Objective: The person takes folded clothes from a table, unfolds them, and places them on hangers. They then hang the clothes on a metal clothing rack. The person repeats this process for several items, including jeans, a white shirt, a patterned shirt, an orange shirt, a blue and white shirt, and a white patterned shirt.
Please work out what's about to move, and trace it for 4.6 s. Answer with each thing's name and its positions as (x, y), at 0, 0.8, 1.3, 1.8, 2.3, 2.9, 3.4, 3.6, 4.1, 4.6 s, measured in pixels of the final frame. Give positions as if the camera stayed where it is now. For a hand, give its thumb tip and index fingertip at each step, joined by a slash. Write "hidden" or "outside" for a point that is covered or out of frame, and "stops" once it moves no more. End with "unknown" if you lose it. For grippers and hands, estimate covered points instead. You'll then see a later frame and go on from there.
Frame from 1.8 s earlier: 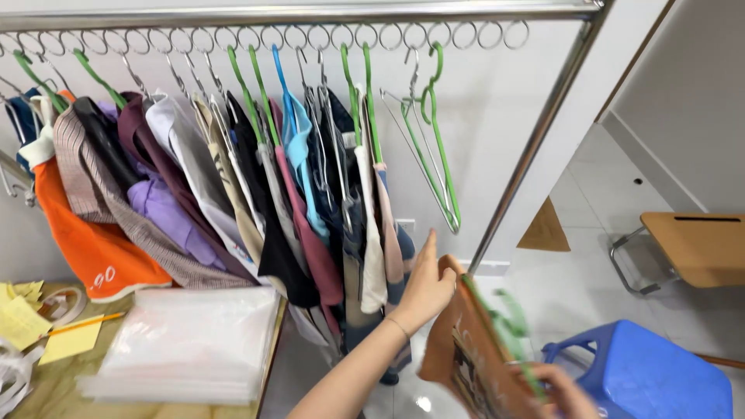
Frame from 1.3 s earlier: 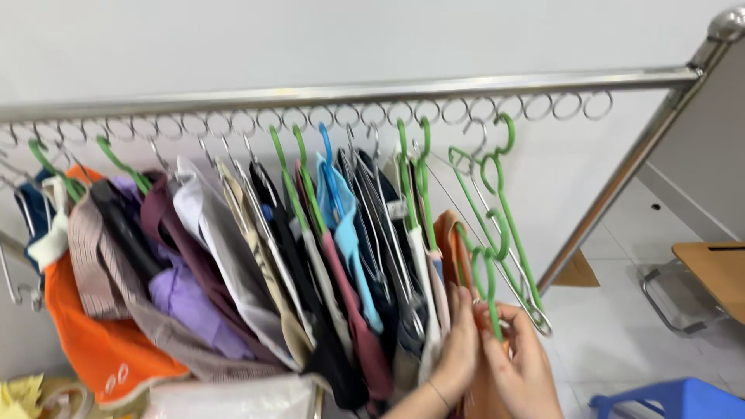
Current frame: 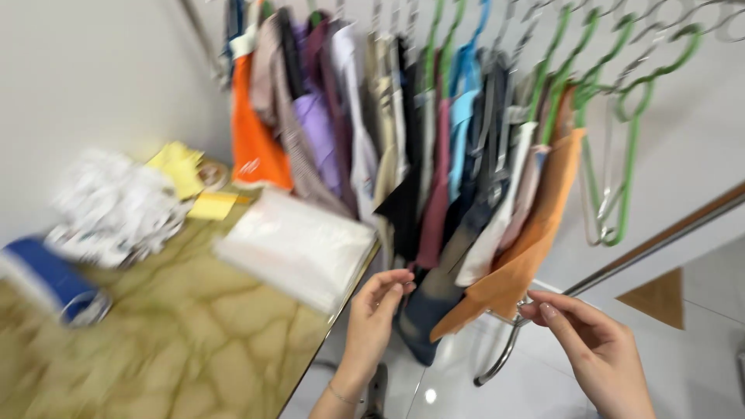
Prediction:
blue and white striped shirt: (52, 282) (52, 282) (78, 280) (69, 314) (200, 304) (526, 382) outside outside outside outside
left hand: (398, 286)/(408, 275) (72, 385)/(78, 373) (119, 283)/(102, 305) (96, 331)/(112, 322) (197, 394)/(226, 346) outside/(507, 397) outside/(496, 364) outside/(529, 409) (608, 398)/(607, 405) (708, 413)/outside
right hand: (546, 310)/(528, 299) (268, 283)/(261, 279) (234, 243)/(232, 241) (245, 252)/(244, 250) (255, 308)/(246, 318) (542, 386)/(548, 359) outside outside outside outside

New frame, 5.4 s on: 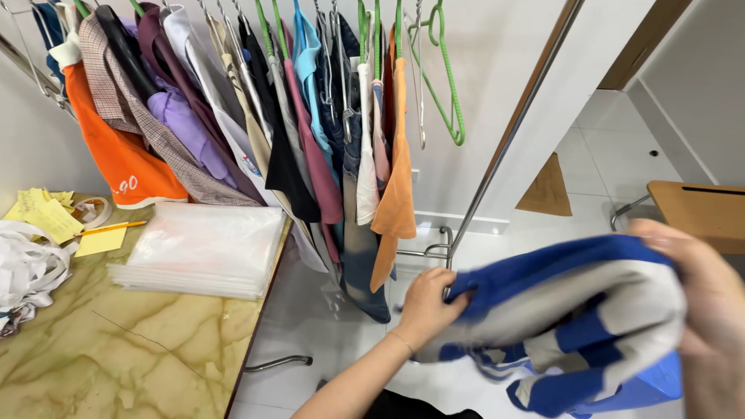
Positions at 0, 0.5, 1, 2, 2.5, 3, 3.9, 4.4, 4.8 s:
blue and white striped shirt: (565, 314) (589, 319) (520, 295) (347, 181) (363, 209) (394, 283) (353, 292) (398, 325) (384, 346)
silver metal hanger: (418, 64) (418, 64) (418, 64) (425, 47) (450, 53) (457, 124) (471, 268) (472, 251) (424, 267)
left hand: (474, 296)/(468, 290) (455, 278)/(464, 286) (362, 246)/(352, 251) (334, 158)/(345, 146) (338, 164)/(356, 156) (348, 209)/(365, 189) (436, 282)/(454, 255) (396, 277)/(361, 273) (338, 294)/(313, 297)

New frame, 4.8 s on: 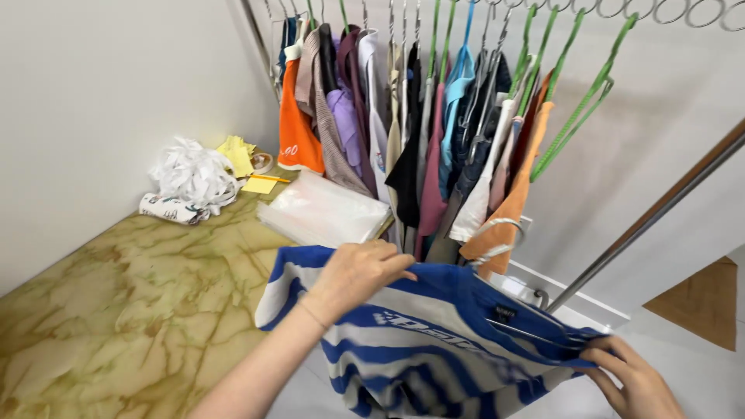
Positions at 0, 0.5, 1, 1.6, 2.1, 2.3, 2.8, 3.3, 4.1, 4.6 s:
blue and white striped shirt: (436, 343) (519, 352) (631, 400) (656, 229) (619, 202) (623, 207) stops
silver metal hanger: (501, 297) (600, 320) outside (707, 111) (681, 104) (684, 110) stops
white patterned shirt: (171, 209) (171, 209) (171, 209) (171, 209) (171, 209) (171, 209) (171, 209) (171, 209) (176, 213) (156, 227)
left hand: (417, 273)/(398, 265) (464, 277)/(449, 269) (525, 273)/(522, 259) (651, 222)/(657, 205) (601, 169)/(615, 167) (562, 187)/(573, 181) (405, 267)/(409, 258) (225, 276)/(229, 270) (202, 223)/(205, 236) (174, 256)/(177, 254)
right hand: (584, 368)/(577, 354) (637, 342)/(634, 334) outside (701, 162)/(699, 159) (663, 157)/(672, 146) (678, 184)/(691, 156) (492, 240)/(482, 231) (316, 206)/(309, 208) (286, 191)/(283, 192) (272, 218)/(267, 210)

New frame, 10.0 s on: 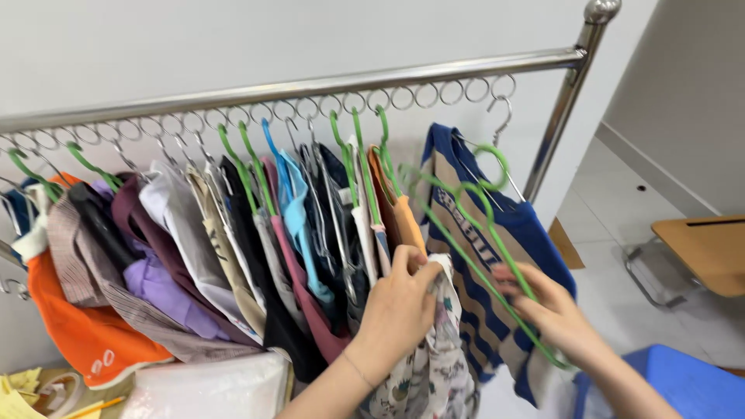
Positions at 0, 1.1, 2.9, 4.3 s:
white patterned shirt: (431, 355) outside outside (454, 261)
green plastic hanger: (483, 239) outside outside (449, 161)
left hand: (422, 290)/(437, 273) outside/(615, 413) (465, 352)/(454, 354) (527, 407)/(533, 395)
right hand: (517, 302)/(495, 273) outside outside outside

